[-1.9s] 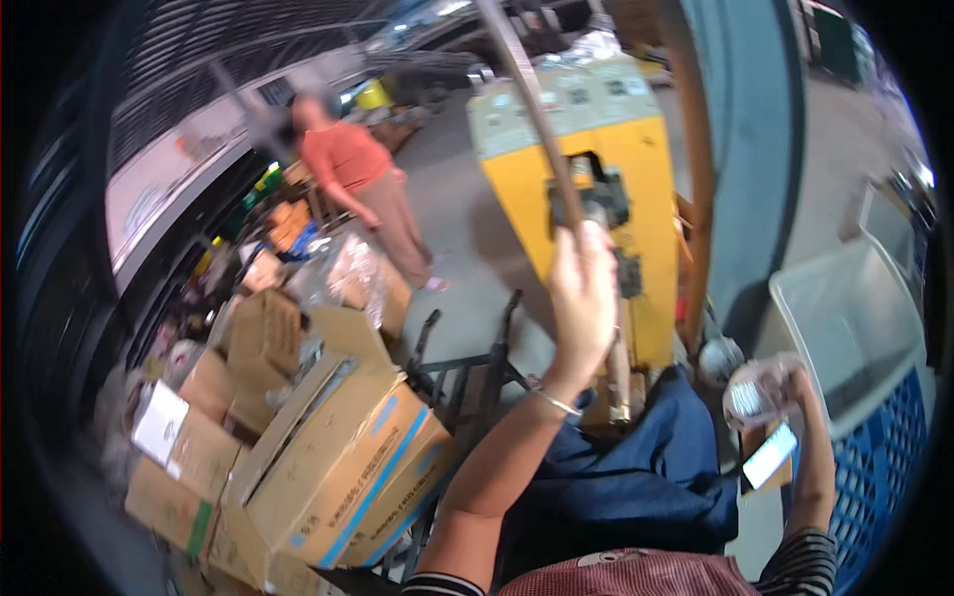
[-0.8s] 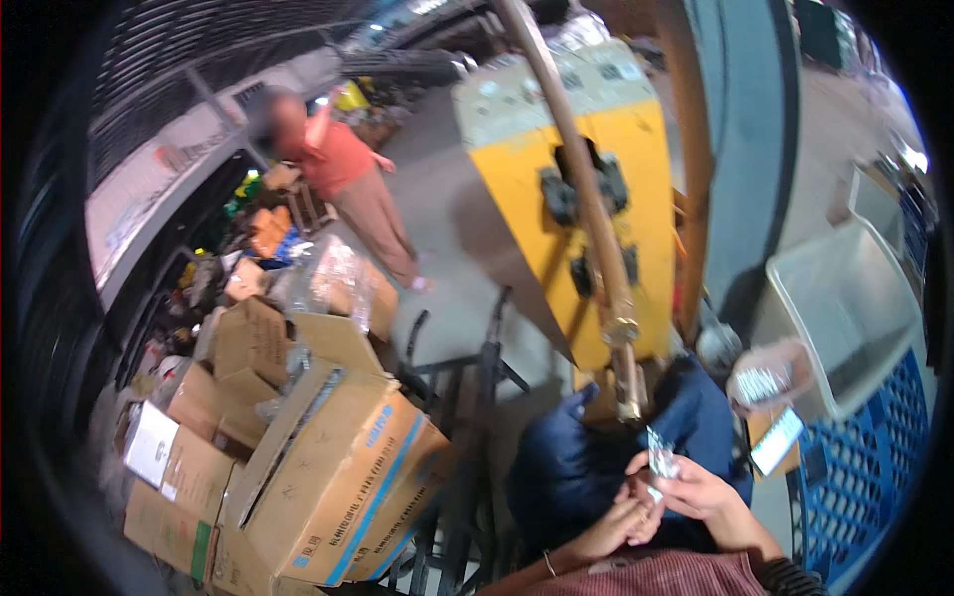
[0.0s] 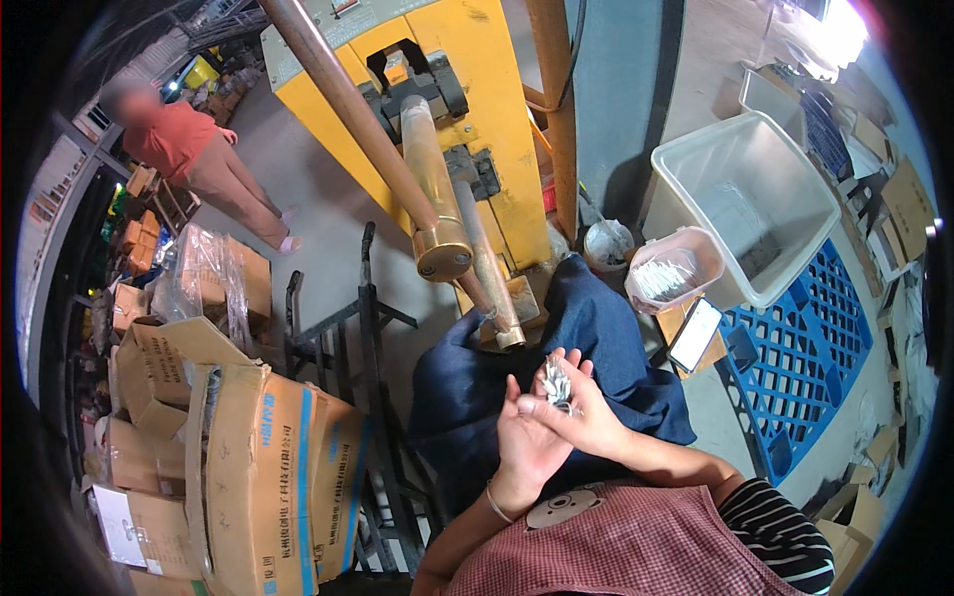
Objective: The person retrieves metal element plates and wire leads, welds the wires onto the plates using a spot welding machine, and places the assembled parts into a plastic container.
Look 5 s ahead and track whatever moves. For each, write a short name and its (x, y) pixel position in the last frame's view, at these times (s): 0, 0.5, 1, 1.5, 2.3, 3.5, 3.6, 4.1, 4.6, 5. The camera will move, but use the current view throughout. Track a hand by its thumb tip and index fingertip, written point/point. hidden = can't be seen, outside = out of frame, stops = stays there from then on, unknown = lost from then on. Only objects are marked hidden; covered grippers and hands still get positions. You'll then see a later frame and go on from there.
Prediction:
bundle of white wire leads: (556, 384) (551, 408) (519, 397) (511, 400) (495, 400) (436, 385) (456, 397) (446, 432) (488, 433) (520, 408)
left hand: (511, 372)/(560, 349) (551, 424)/(564, 442) (525, 414)/(542, 430) (513, 417)/(529, 442) (503, 416)/(517, 436) (451, 406)/(472, 424) (456, 418)/(476, 442) (461, 443)/(494, 458) (491, 450)/(506, 469) (483, 460)/(484, 446)
right hand: (529, 399)/(539, 387) (549, 357)/(518, 409) (532, 397)/(532, 367) (569, 361)/(545, 353) (526, 405)/(525, 389) (499, 434)/(490, 392) (497, 434)/(482, 417) (512, 373)/(487, 380) (514, 356)/(481, 355) (502, 387)/(508, 406)

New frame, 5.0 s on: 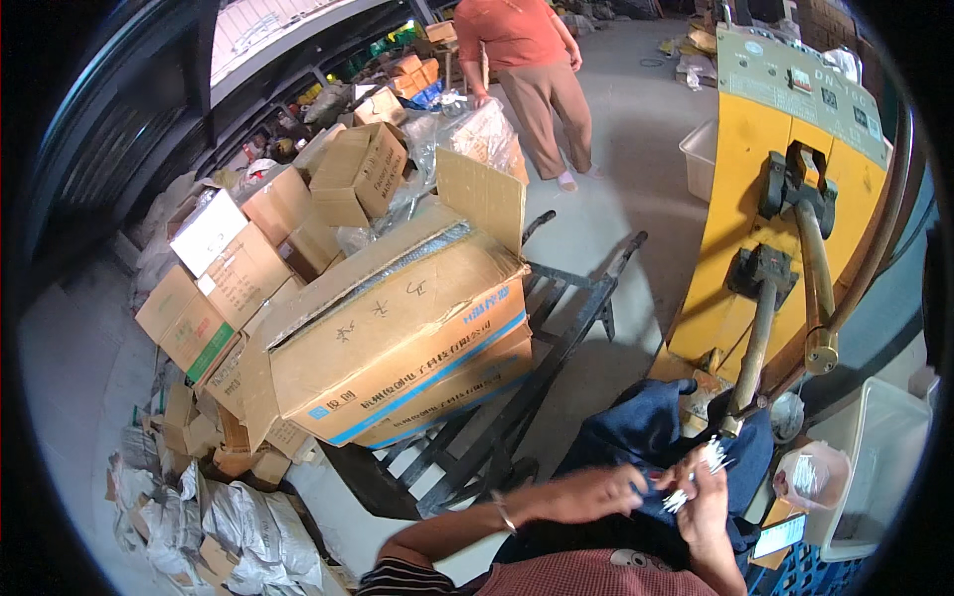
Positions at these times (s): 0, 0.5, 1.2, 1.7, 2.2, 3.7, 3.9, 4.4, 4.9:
bundle of white wire leads: (696, 475) (762, 470) (774, 464) (761, 481) (762, 477) (758, 468) (768, 453) (764, 460) (774, 447)
large cardboard box with blue stripe: (388, 320) (393, 316) (396, 331) (421, 326) stops
stack of bubble-wrapped metal plates: hidden hidden (361, 339) (378, 326) (374, 323) (423, 359) (610, 407) (656, 453) (675, 385)
left hand: (629, 489)/(632, 479) (348, 282)/(336, 287) (468, 409)/(455, 361) (379, 310)/(376, 328) (383, 316)/(386, 323) (402, 368)/(429, 352) (578, 428)/(613, 409) (638, 497)/(650, 453) (658, 417)/(655, 377)
right hand: (700, 450)/(690, 467) (778, 444)/(777, 448) (793, 436)/(785, 442) (780, 455)/(772, 463) (774, 455)/(766, 463) (759, 451)/(757, 462) (754, 444)/(752, 451) (755, 462)/(767, 454) (759, 440)/(769, 426)

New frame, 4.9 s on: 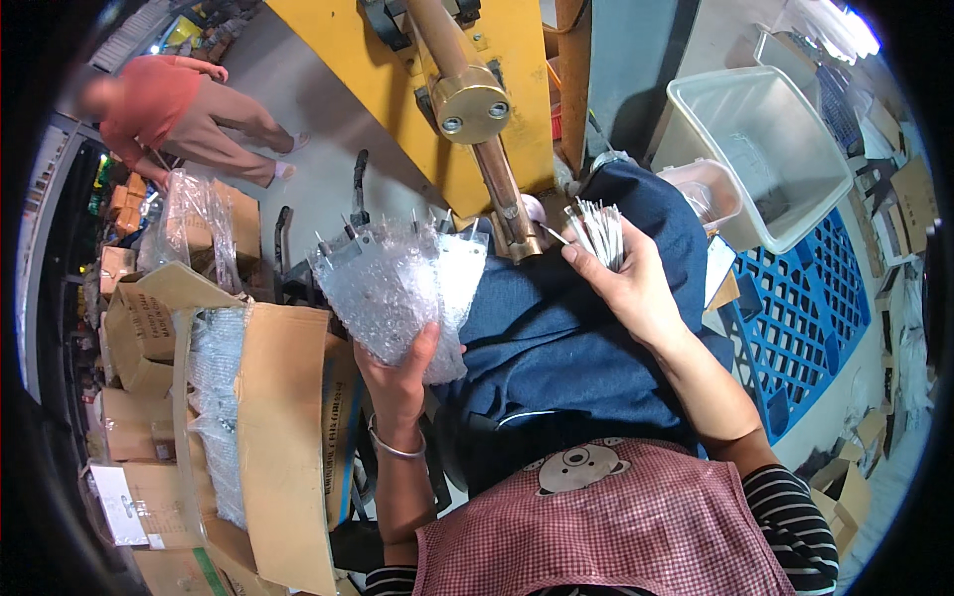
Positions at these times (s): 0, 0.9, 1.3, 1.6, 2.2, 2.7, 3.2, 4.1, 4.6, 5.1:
bundle of white wire leads: (598, 237) (633, 222) (618, 194) outside outside outside outside (607, 221) (589, 211) (639, 217)
stack of bubble-wrapped metal plates: (402, 294) (423, 259) (409, 271) (456, 323) (490, 320) (483, 321) (488, 328) (411, 254) (426, 241) (422, 260)
left hand: (431, 327)/(402, 291) (432, 293)/(429, 261) (435, 313)/(406, 278) (478, 352)/(464, 324) (494, 348)/(497, 336) (486, 331)/(478, 317) (492, 356)/(486, 343) (422, 278)/(410, 252) (427, 263)/(425, 240) (440, 294)/(408, 261)
right hand: (568, 248)/(571, 223) (606, 218)/(611, 212) (585, 192)/(591, 181) outside outside outside outside (571, 232)/(573, 225) (551, 232)/(559, 210) (607, 218)/(609, 214)

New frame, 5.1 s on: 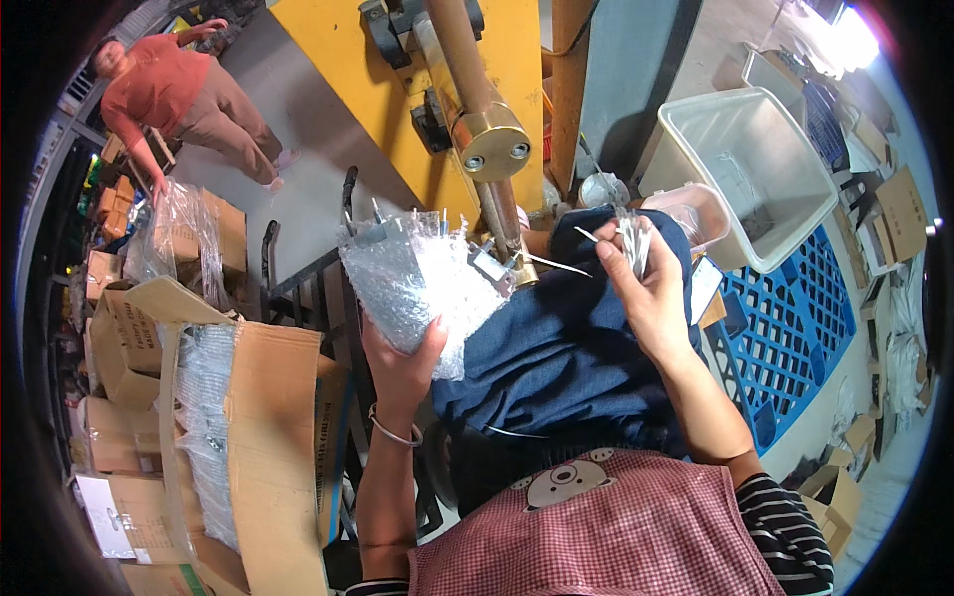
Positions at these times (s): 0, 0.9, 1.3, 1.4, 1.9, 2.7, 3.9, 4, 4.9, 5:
bundle of white wire leads: (634, 244) (606, 245) (659, 242) (638, 242) (576, 242) (621, 250) (620, 240) (625, 238) (575, 233) (574, 232)
stack of bubble-wrapped metal plates: (422, 286) (434, 291) (428, 288) (430, 294) (446, 282) (445, 287) (444, 296) (442, 292) (482, 335) (480, 334)
left hand: (437, 319)/(404, 286) (449, 314)/(435, 286) (450, 328)/(412, 286) (448, 332)/(417, 292) (432, 297)/(430, 277) (441, 316)/(428, 285) (449, 316)/(440, 289) (450, 315)/(435, 281) (453, 345)/(449, 287) (452, 344)/(451, 288)
right hand: (603, 246)/(605, 242) (572, 247)/(577, 235) (640, 240)/(643, 229) (617, 242)/(622, 229) (541, 255)/(547, 236) (591, 251)/(597, 236) (597, 246)/(598, 237) (602, 243)/(603, 238) (536, 249)/(546, 227) (537, 249)/(546, 227)

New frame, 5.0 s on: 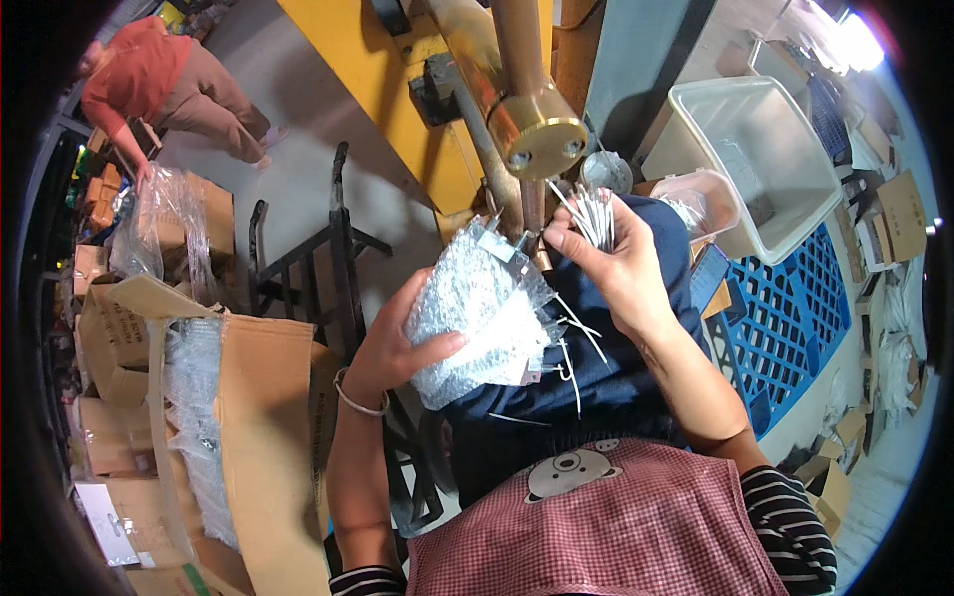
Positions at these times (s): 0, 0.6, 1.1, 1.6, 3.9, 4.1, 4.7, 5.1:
bundle of white wire leads: (593, 219) (642, 237) (590, 244) (677, 286) (722, 202) (748, 184) (518, 386) (530, 349)
stack of bubble-wrapped metal plates: (477, 316) (457, 300) (473, 303) (464, 283) (725, 202) (725, 202) hidden hidden
left hand: (459, 339)/(455, 277) (443, 335)/(431, 294) (455, 333)/(447, 294) (462, 334)/(450, 289) unknown
right hand: (552, 237)/(562, 213) (621, 236)/(620, 226) (574, 251)/(576, 243) (647, 276)/(635, 278) (716, 200)/(712, 203) (741, 178)/(734, 179) (522, 396)/(526, 378) (508, 341)/(499, 346)

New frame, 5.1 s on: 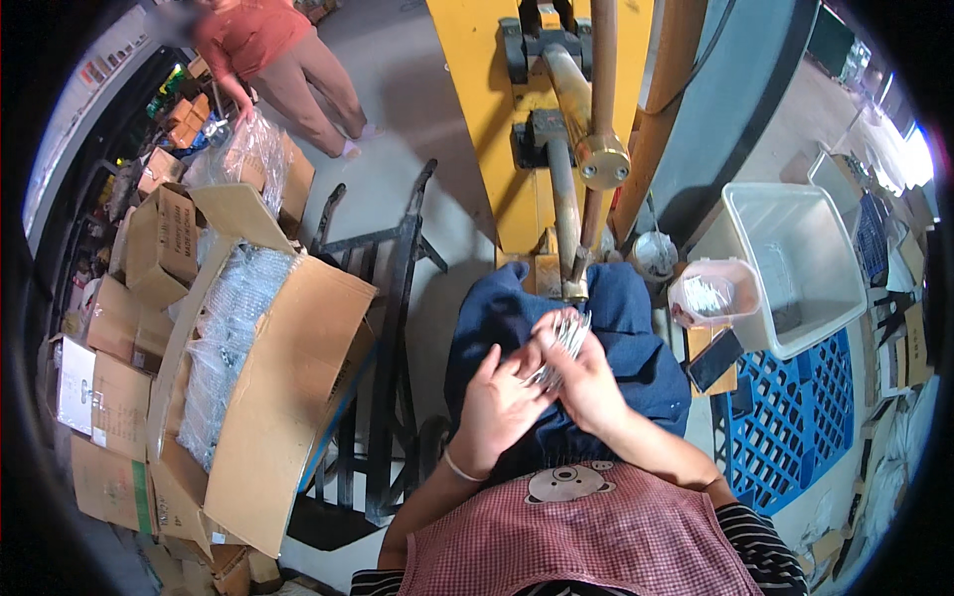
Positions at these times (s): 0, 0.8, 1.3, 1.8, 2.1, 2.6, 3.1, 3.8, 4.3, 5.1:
bundle of white wire leads: (560, 353) (559, 351) (589, 363) (601, 327) (666, 323) (663, 329) (651, 324) (663, 329) (620, 318) (645, 278)
stack of bubble-wrapped metal plates: hidden hidden hidden (224, 350) (241, 342) (247, 337) (245, 336) (221, 344) (385, 348) (531, 275)
left hand: (494, 344)/(540, 335) (558, 374)/(570, 393) (564, 378)/(581, 392) (440, 353)/(446, 343) (243, 324)/(248, 331) (247, 320)/(257, 336) (249, 310)/(263, 323) (216, 341)/(227, 335) (423, 386)/(361, 324) (514, 301)/(493, 272)
right hand: (547, 336)/(538, 340) (615, 314)/(573, 331) (624, 312)/(588, 318) (597, 316)/(583, 331) (657, 320)/(648, 327) (651, 323)/(644, 332) (642, 321)/(637, 330) (656, 327)/(650, 333) (608, 328)/(613, 317) (616, 275)/(628, 261)

